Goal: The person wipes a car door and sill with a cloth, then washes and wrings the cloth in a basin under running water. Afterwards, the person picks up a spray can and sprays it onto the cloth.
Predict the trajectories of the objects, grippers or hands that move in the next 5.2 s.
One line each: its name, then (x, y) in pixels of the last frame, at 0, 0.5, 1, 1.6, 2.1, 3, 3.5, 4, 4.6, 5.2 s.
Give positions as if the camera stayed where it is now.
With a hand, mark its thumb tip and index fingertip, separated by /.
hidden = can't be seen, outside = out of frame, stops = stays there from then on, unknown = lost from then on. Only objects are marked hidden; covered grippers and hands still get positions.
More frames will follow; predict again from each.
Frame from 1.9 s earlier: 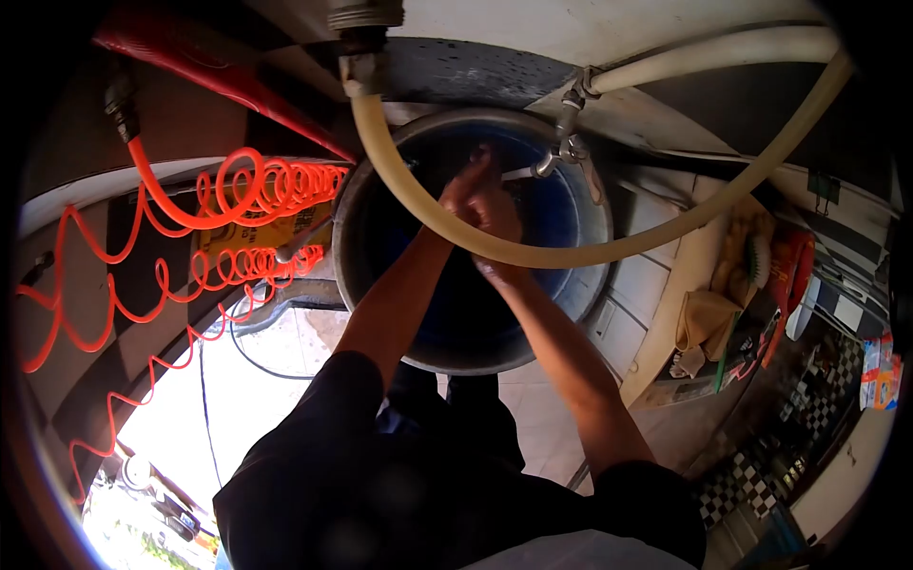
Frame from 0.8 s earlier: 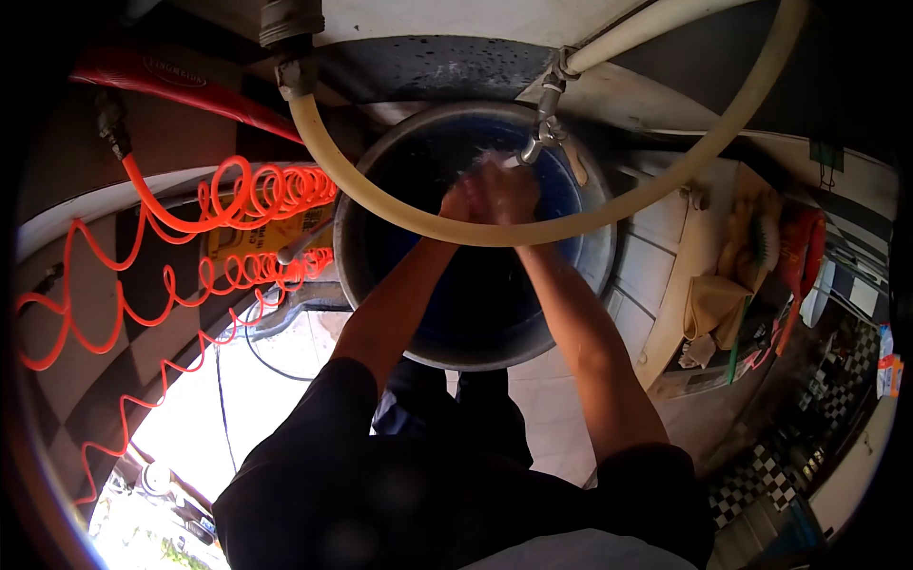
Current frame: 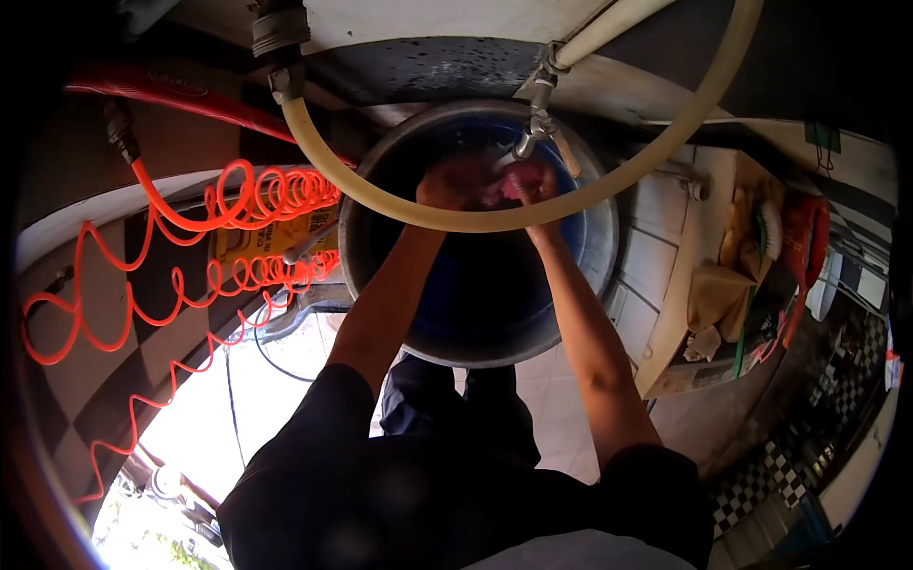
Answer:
pink cloth: (514, 187) (557, 216) (519, 208) (494, 202) (494, 166) (503, 201) (502, 182) (477, 175) (517, 178) (504, 197)
left hand: (457, 157)/(479, 159) (506, 161)/(531, 165) (470, 182)/(485, 185) (427, 139)/(455, 133) (487, 150)/(514, 154) (505, 172)/(495, 143) (513, 185)/(510, 161) (497, 179)/(496, 158) (522, 165)/(508, 162) (510, 176)/(501, 158)
right hand: (510, 176)/(526, 163) (586, 231)/(604, 224) (527, 187)/(540, 161) (501, 203)/(507, 181) (510, 191)/(513, 170) (504, 170)/(508, 147) (534, 167)/(539, 154) (469, 175)/(484, 173) (537, 169)/(546, 160) (518, 191)/(528, 169)

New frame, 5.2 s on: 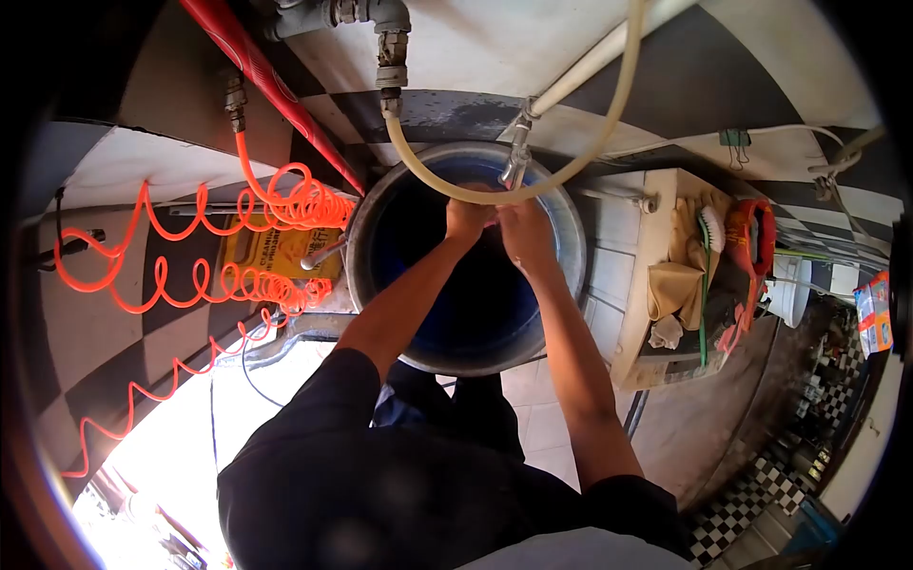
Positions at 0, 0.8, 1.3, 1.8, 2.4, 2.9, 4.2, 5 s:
pink cloth: (492, 214) (561, 285) (543, 274) (569, 359) (424, 384) (329, 549) (188, 549) (218, 546)
left hand: (496, 201)/(488, 187) (563, 305)/(565, 290) (501, 252)/(529, 255) (617, 290)/(597, 323) (404, 349)/(423, 354) outside (168, 543)/(166, 536) (202, 550)/(202, 546)
right hand: (504, 202)/(511, 188) (584, 241)/(531, 248) (563, 248)/(550, 227) (532, 422)/(525, 433) (453, 404)/(429, 406) (307, 529)/(318, 535) (208, 553)/(204, 554) (232, 544)/(231, 543)

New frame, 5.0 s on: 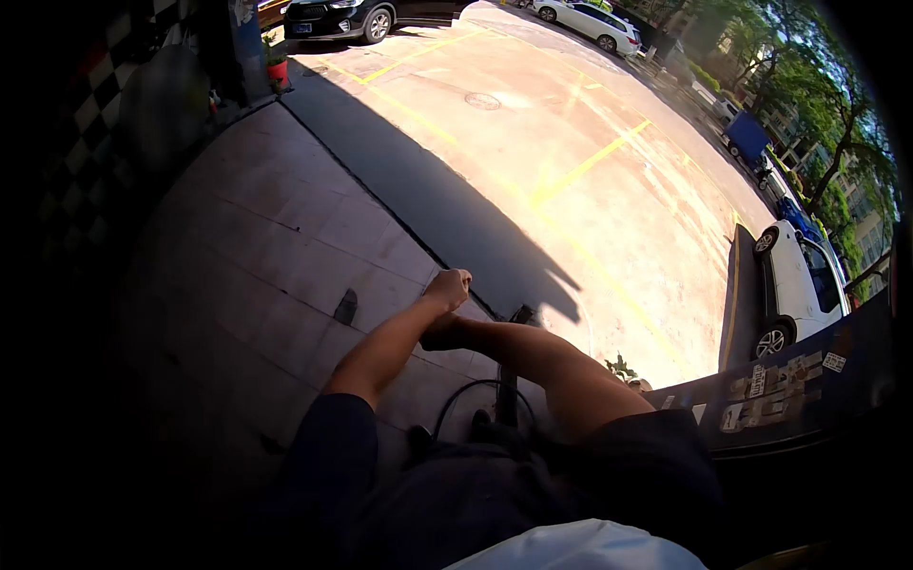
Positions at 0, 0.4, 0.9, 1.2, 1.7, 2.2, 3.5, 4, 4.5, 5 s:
pink cloth: (444, 312) (404, 228) (370, 151) (396, 141) (402, 77) (384, 44) (298, 41) (247, 44) (223, 74) (235, 80)
left hand: (465, 282)/(467, 285) (411, 232)/(411, 232) (346, 131)/(351, 141) (378, 124)/(385, 132) (391, 70)/(396, 77) (375, 56)/(372, 53) (292, 42)/(291, 47) (251, 40)/(254, 43) (223, 71)/(222, 77) (230, 79)/(233, 82)
right hand: (429, 340)/(425, 333) (370, 290)/(364, 288) (466, 167)/(455, 164) (415, 145)/(419, 125) (413, 71)/(403, 78) (393, 34)/(391, 36) (300, 41)/(302, 43) (254, 39)/(255, 42) (226, 83)/(226, 82) (207, 105)/(208, 102)

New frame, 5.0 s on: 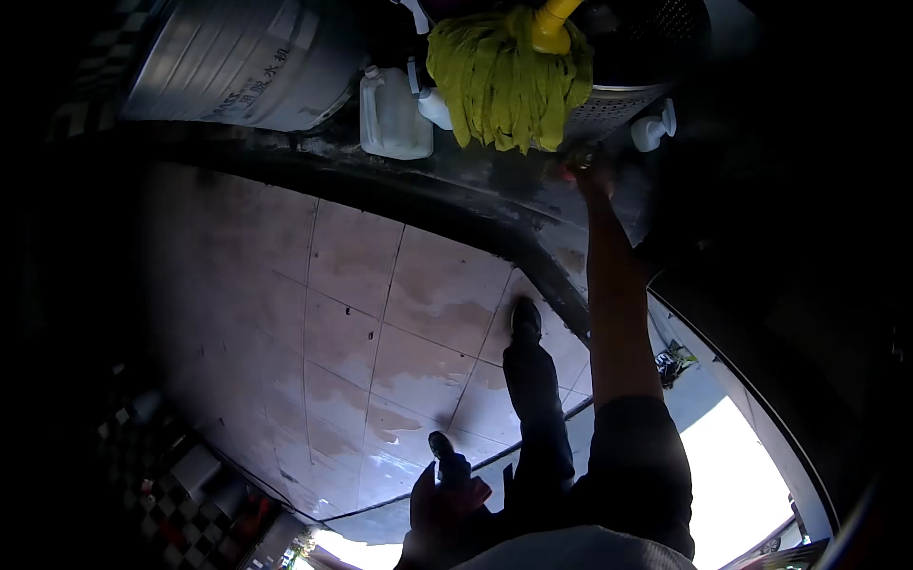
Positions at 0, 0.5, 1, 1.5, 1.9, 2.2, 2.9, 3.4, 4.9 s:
pink cloth: (459, 499) (427, 527) outside outside outside outside outside outside (786, 556)
red and yellow spray can: (582, 161) (625, 446) outside outside outside outside outside outside (776, 554)
left hand: (434, 504)/(437, 497) (428, 555)/(427, 541) outside outside outside outside outside outside (788, 555)/(788, 554)
right hand: (561, 164)/(594, 143) (617, 481)/(686, 480) outside outside outside outside outside outside (777, 560)/(783, 553)

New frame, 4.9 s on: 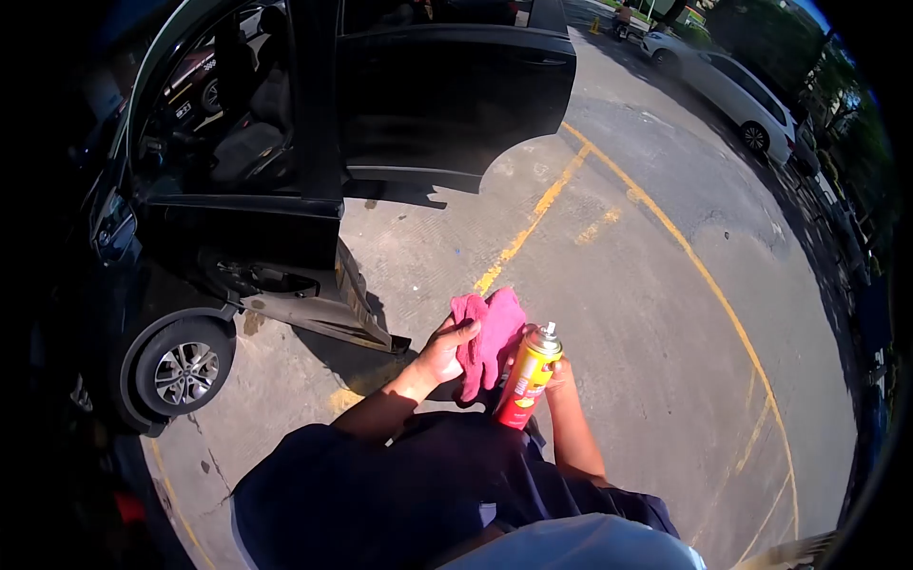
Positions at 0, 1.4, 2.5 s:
pink cloth: (486, 335) (314, 116) (241, 120)
red and yellow spray can: (528, 379) (317, 91) (232, 99)
left hand: (475, 324)/(486, 307) (316, 103)/(304, 106) (245, 110)/(245, 114)
right hand: (554, 368)/(524, 333) (309, 84)/(298, 90) (230, 99)/(220, 100)

